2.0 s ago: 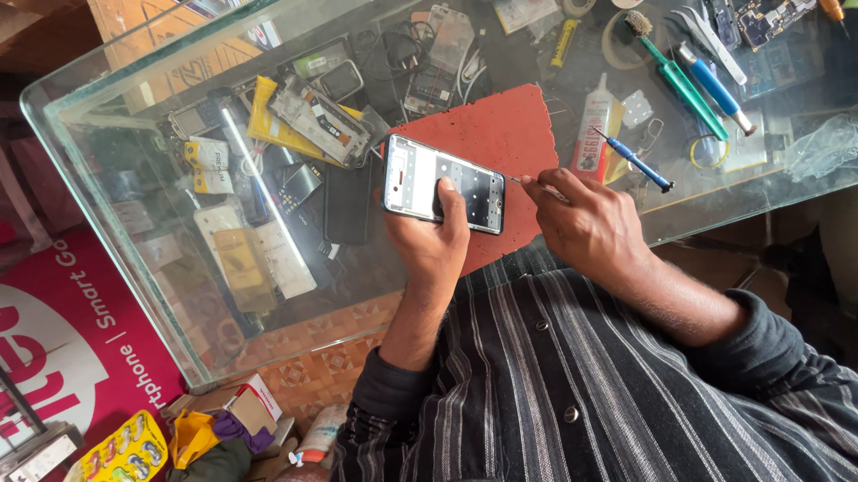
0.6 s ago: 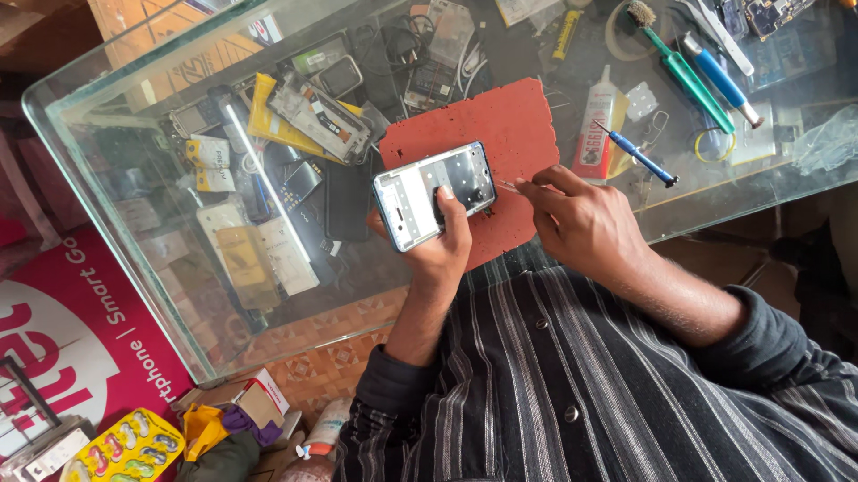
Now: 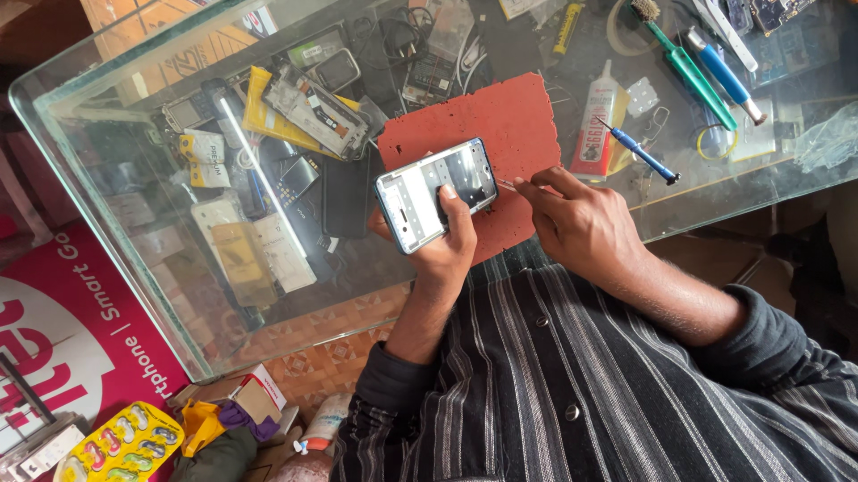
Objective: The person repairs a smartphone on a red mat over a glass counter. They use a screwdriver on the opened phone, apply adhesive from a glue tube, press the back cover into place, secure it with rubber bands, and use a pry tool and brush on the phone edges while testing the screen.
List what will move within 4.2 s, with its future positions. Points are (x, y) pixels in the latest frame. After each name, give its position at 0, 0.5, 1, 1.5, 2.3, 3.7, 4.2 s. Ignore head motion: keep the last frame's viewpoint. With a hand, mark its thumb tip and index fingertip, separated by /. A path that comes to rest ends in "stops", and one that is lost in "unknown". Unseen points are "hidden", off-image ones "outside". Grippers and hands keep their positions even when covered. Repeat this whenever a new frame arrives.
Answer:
opened smartphone frame: (436, 195) (436, 193) (456, 169) (452, 177) (463, 181) stops
straight metal tweezers: (523, 190) (557, 169) (519, 105) (528, 103) (524, 116) (506, 110) (506, 109)
left hand: (447, 185)/(399, 174) (444, 189)/(393, 173) (360, 239)/(403, 141) (449, 121)/(439, 94) (460, 94)/(439, 135) (459, 92)/(444, 128) (460, 92)/(443, 128)
right hand: (541, 208)/(518, 186) (546, 188)/(541, 151) (503, 130)/(491, 121) (524, 113)/(510, 88) (508, 118)/(479, 92) (501, 125)/(481, 94) (506, 128)/(483, 90)

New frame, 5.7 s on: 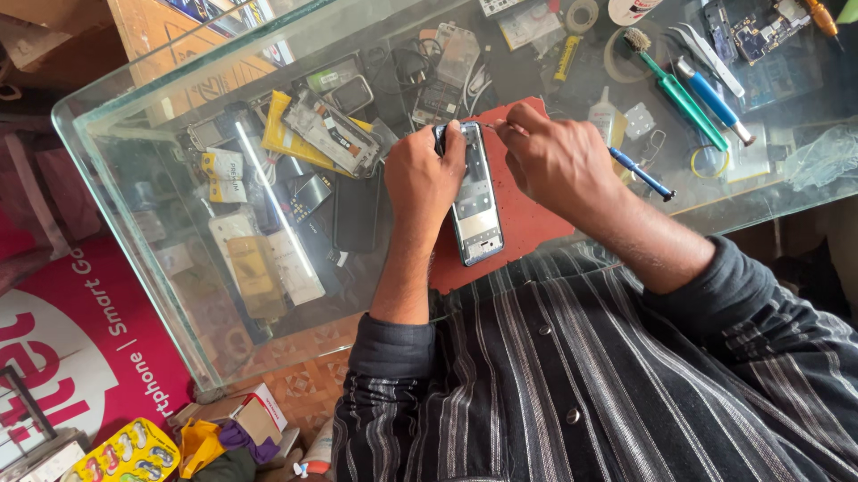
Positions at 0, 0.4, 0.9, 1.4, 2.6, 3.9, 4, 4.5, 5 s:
opened smartphone frame: (471, 194) (476, 195) (473, 200) (488, 204) (499, 207) (491, 208) (489, 207) (475, 188) (472, 188)
straight metal tweezers: (507, 130) (562, 115) (636, 96) (645, 145) stops
green toothbrush: (678, 94) (678, 94) (678, 94) (699, 98) (559, 169) (575, 251) (594, 267) (576, 265) (567, 256)
left hand: (461, 113)/(444, 146) (465, 115)/(452, 144) (456, 125)/(449, 143) (466, 129)/(459, 133) (475, 135)/(469, 139) (466, 135)/(460, 141) (464, 133)/(458, 139) (434, 121)/(433, 127) (427, 132)/(426, 132)
right hand: (505, 146)/(497, 126) (529, 196)/(521, 188) (641, 136)/(629, 92) (697, 105)/(704, 95) (562, 184)/(533, 139) (591, 267)/(542, 214) (603, 283)/(556, 241) (586, 288)/(560, 231) (575, 281)/(548, 236)

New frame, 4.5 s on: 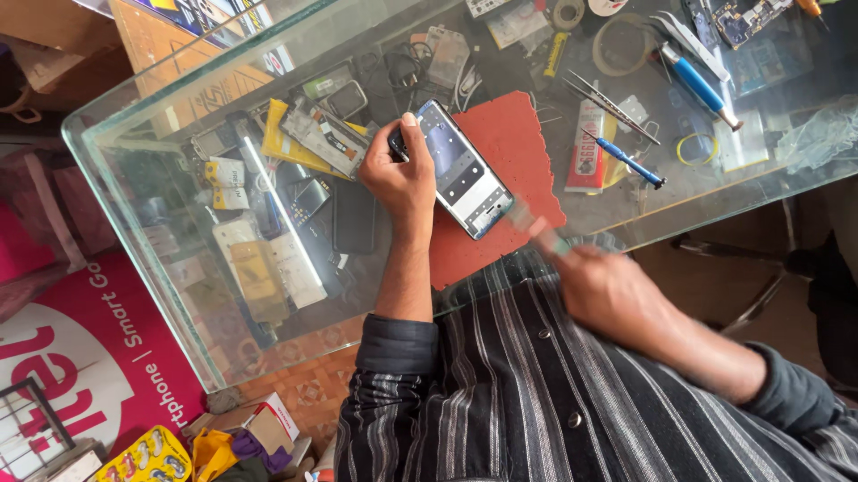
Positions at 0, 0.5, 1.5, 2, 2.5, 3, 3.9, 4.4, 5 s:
opened smartphone frame: (453, 170) (450, 170) (466, 202) (465, 185) (454, 172) (452, 171) (464, 170) (478, 168) (464, 200)
green toothbrush: (558, 246) (542, 233) (571, 181) (523, 171) (557, 226) (541, 251) (544, 199) (582, 180) (512, 168)
left hand: (406, 100)/(408, 108) (399, 111)/(400, 113) (455, 230)/(417, 197) (469, 198)/(445, 186) (459, 188)/(437, 181) (456, 184)/(435, 179) (466, 181)/(443, 171) (486, 214)/(446, 165) (441, 155)/(436, 154)
right hand: (575, 274)/(545, 215) (559, 264)/(528, 217) (581, 207)/(556, 158) (530, 194)/(504, 143) (567, 255)/(542, 200) (568, 287)/(532, 235) (561, 224)/(519, 162) (598, 210)/(575, 157) (523, 196)/(490, 143)

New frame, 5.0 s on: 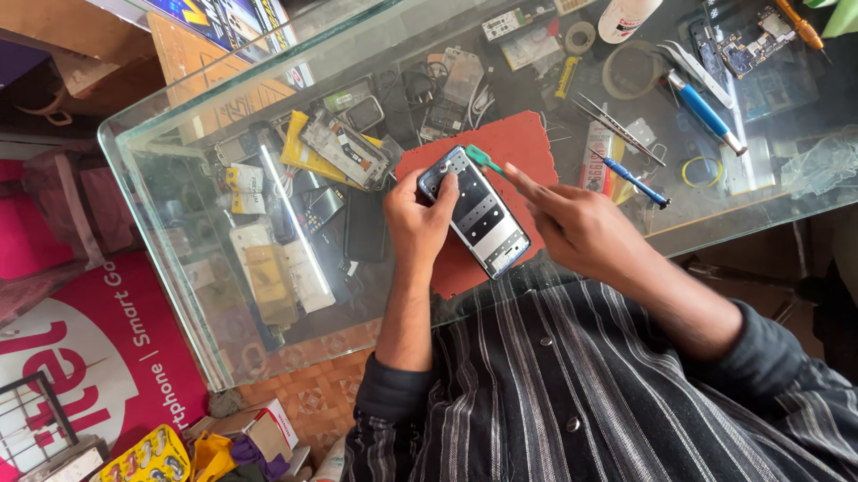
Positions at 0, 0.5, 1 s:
green toothbrush: (520, 183) (601, 271) (643, 121)
left hand: (452, 169)/(448, 168) (455, 159)/(449, 158) (439, 154)/(413, 151)
right hand: (530, 211)/(499, 159) (619, 289)/(590, 258) (606, 172)/(615, 120)

